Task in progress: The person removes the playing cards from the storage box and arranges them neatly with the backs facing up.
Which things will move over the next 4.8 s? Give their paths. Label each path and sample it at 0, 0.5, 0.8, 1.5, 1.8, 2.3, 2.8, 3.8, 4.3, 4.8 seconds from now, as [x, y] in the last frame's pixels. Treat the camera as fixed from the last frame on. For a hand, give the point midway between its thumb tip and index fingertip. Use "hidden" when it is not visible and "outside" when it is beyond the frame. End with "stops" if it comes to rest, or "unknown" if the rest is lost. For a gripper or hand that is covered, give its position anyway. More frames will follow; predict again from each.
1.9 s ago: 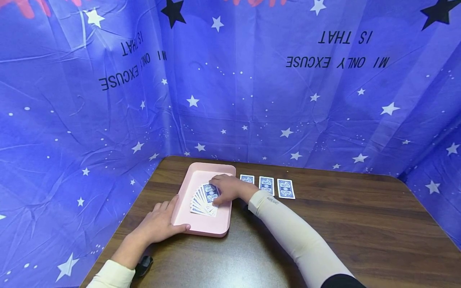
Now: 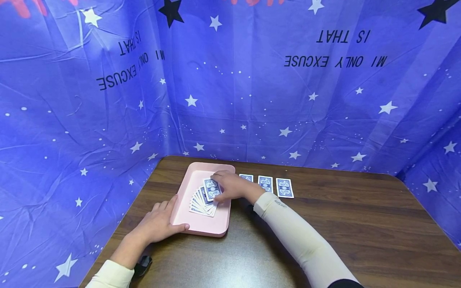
blue-backed playing card: [212, 189] [220, 187] [228, 186] [256, 185] [269, 183] [293, 186] [303, 188] stops
right hand: [212, 190] [219, 187] [227, 185] [256, 185] [269, 184] [293, 187] [303, 189] [304, 190] [304, 189] [291, 181]

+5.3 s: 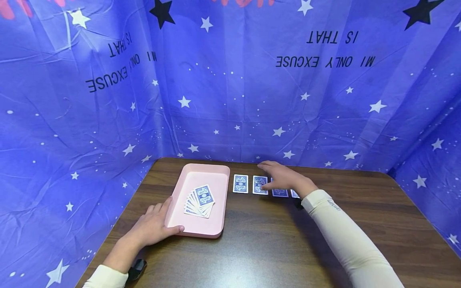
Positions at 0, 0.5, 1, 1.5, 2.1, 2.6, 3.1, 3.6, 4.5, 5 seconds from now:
right hand: [260, 177] [235, 182] [217, 188] [205, 196] [202, 195] stops

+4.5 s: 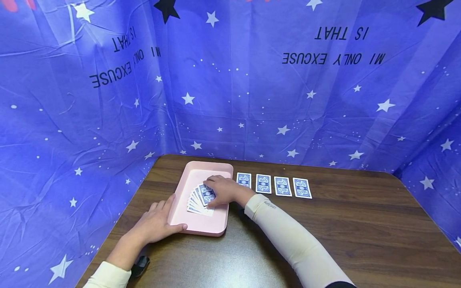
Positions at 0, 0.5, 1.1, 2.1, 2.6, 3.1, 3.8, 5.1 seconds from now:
blue-backed playing card: [207, 194] [207, 193] [216, 188] [218, 199] [218, 199] [217, 197] [218, 190] [278, 188]
right hand: [204, 195] [204, 194] [214, 190] [214, 200] [215, 202] [212, 198] [215, 191] [276, 189]

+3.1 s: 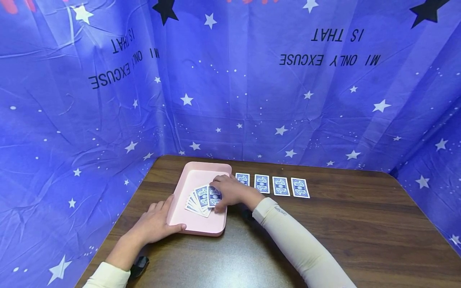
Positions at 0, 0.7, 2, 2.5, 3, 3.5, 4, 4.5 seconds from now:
blue-backed playing card: [215, 197] [216, 190] [276, 188] [308, 191] [319, 191] stops
right hand: [211, 198] [214, 191] [274, 189] [305, 191] [316, 193] [318, 192] [318, 192] [310, 188]

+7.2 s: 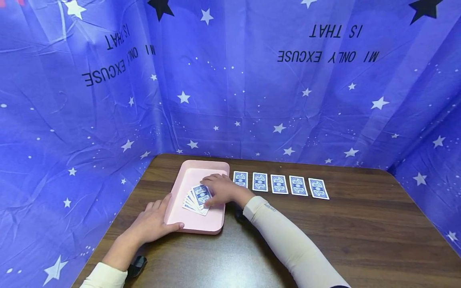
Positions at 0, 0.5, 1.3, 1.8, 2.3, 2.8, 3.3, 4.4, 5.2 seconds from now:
blue-backed playing card: [202, 194] [202, 195] [204, 196] [203, 192] [212, 187] [237, 182] [268, 182] [319, 194] [342, 197]
right hand: [201, 195] [201, 196] [201, 196] [202, 193] [211, 188] [237, 182] [268, 183] [319, 195] [342, 200]

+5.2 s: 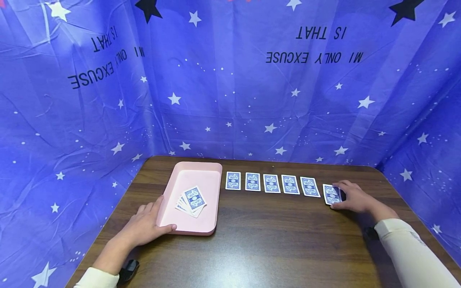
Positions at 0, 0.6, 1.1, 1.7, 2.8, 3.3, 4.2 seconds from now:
right hand: [333, 197] [332, 192] [332, 191] [318, 184] [244, 175] [216, 182] [196, 196]

